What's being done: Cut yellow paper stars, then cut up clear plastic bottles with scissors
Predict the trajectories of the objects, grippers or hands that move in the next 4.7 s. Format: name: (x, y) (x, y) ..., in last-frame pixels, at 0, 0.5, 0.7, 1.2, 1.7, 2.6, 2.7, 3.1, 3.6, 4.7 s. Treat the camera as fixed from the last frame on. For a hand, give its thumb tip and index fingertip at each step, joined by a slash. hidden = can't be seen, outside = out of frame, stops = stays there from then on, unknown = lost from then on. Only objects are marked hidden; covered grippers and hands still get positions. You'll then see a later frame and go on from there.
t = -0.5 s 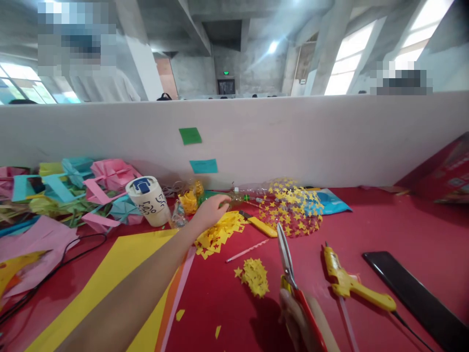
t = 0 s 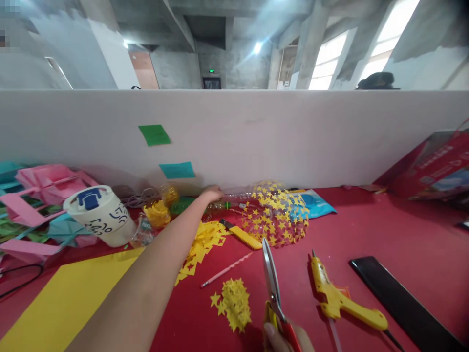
red and yellow handled scissors: (273, 325) (270, 324) (268, 323) (285, 293) (284, 298) (265, 294) stops
clear plastic bottle with white cap: (236, 194) (225, 182) (195, 202) (144, 319) (151, 329) (173, 258) (159, 257) (139, 266) (133, 275) outside
yellow utility knife: (243, 236) (243, 236) (243, 236) (243, 236) (243, 236) (243, 236) (243, 236) (246, 240) (252, 248) (276, 304)
left hand: (226, 196)/(223, 193) (201, 183)/(204, 179) (167, 215)/(164, 202) outside/(110, 337) outside/(140, 346) (128, 335)/(126, 321) (127, 335)/(127, 320) (125, 339)/(147, 297) outside/(149, 333) outside

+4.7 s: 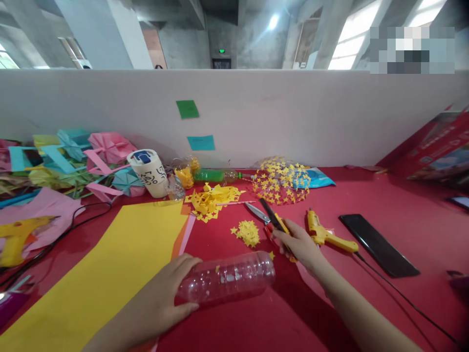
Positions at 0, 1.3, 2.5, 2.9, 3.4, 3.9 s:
clear plastic bottle with white cap: (224, 279) (162, 193) (179, 197) (180, 199) (203, 217) (201, 240)
yellow utility knife: (277, 226) (206, 267) (214, 294) (227, 286) (253, 251) (256, 240)
left hand: (194, 303)/(200, 263) (163, 216)/(164, 218) (176, 223)/(177, 224) (178, 224)/(178, 226) (192, 250)/(191, 239) (187, 273)/(185, 251)
right hand: (271, 231)/(275, 235) (208, 273)/(207, 273) (200, 297)/(195, 289) (217, 283)/(211, 293) (242, 248)/(237, 251) (247, 237)/(243, 237)

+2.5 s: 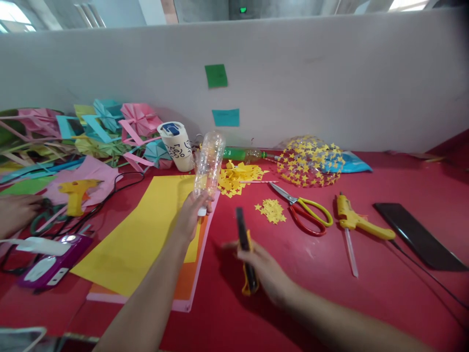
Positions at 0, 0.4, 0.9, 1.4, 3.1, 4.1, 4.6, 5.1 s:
clear plastic bottle with white cap: (209, 169) (210, 171) (231, 189) (229, 211) hidden (247, 202) (254, 201) (256, 201)
yellow utility knife: (247, 256) (261, 251) (282, 225) (284, 216) (302, 201) (280, 216) (275, 214) (274, 209)
left hand: (207, 192)/(206, 195) (209, 193)/(207, 196) (223, 218)/(220, 209) (218, 238)/(214, 219) unknown
right hand: (235, 257)/(227, 251) (251, 247)/(244, 255) (271, 221)/(265, 224) (275, 212)/(270, 212) (292, 199)/(292, 197) (280, 218)/(278, 221) (279, 217)/(277, 215) (279, 213)/(278, 212)

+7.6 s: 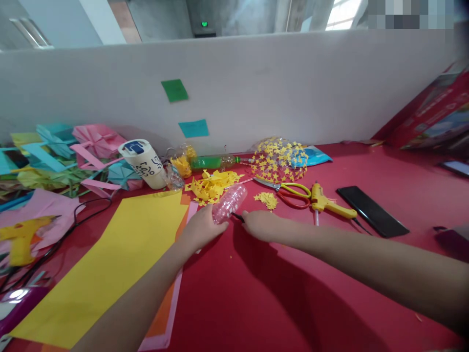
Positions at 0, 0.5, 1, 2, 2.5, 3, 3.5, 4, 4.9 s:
clear plastic bottle with white cap: (226, 206) (227, 207) (222, 215) (224, 212) (226, 213) (227, 213) (206, 223) (201, 226) (184, 210)
yellow utility knife: (241, 219) (240, 220) (243, 225) (239, 229) (237, 232) (237, 230) (246, 233) (247, 239) (247, 228)
left hand: (227, 222)/(217, 209) (227, 229)/(218, 206) (225, 230)/(217, 209) (221, 231)/(218, 215) (220, 233)/(216, 215) (221, 233)/(216, 215) (216, 220)/(208, 223) (210, 216)/(215, 223) (173, 192)/(199, 196)
right hand: (249, 221)/(247, 221) (252, 229)/(253, 235) (243, 229)/(246, 233) unknown

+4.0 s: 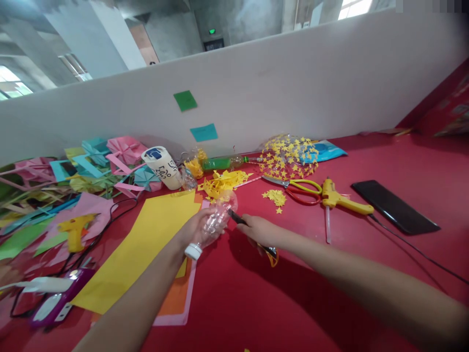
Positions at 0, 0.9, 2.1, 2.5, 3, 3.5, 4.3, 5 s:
clear plastic bottle with white cap: (213, 223) (194, 207) (203, 234) (214, 223) (218, 248) stops
yellow utility knife: (254, 234) (255, 224) (260, 231) stops
clear plastic bottle bottom piece: hidden hidden (277, 170) (261, 197) (243, 207) (213, 202) (208, 194) (212, 190)
pile of yellow paper scraps: (222, 184) (222, 184) (222, 184) (222, 184) (222, 184) (222, 184) (219, 182) (213, 182)
left hand: (219, 212)/(224, 218) (185, 190)/(208, 194) (195, 219)/(204, 209) (217, 218)/(213, 202) (235, 230)/(225, 199) (216, 210)/(213, 194) (209, 196)/(207, 189) (211, 188)/(216, 186)
right hand: (240, 227)/(240, 231) (259, 230)/(257, 229) (268, 179)/(277, 158) (256, 205)/(258, 185) (241, 220)/(244, 194) (252, 187)/(249, 187) (227, 176)/(233, 169) (224, 202)/(223, 197)

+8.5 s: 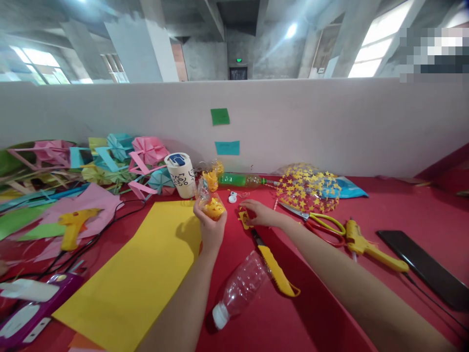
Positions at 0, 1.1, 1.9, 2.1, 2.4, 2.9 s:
clear plastic bottle bottom piece: (210, 203) (227, 217) (205, 203) (206, 202) (208, 203) (210, 202)
pile of yellow paper scraps: (213, 208) (229, 217) (207, 208) (208, 207) (211, 208) (214, 207)
left hand: (224, 211)/(199, 200) (233, 220)/(226, 196) (217, 209)/(192, 199) (219, 209)/(193, 199) (220, 209)/(196, 197) (223, 210)/(200, 195)
right hand: (248, 225)/(238, 212) (243, 217)/(229, 220) (243, 206)/(242, 200) (252, 204)/(252, 203) (242, 205)/(240, 208) (252, 210)/(249, 210)

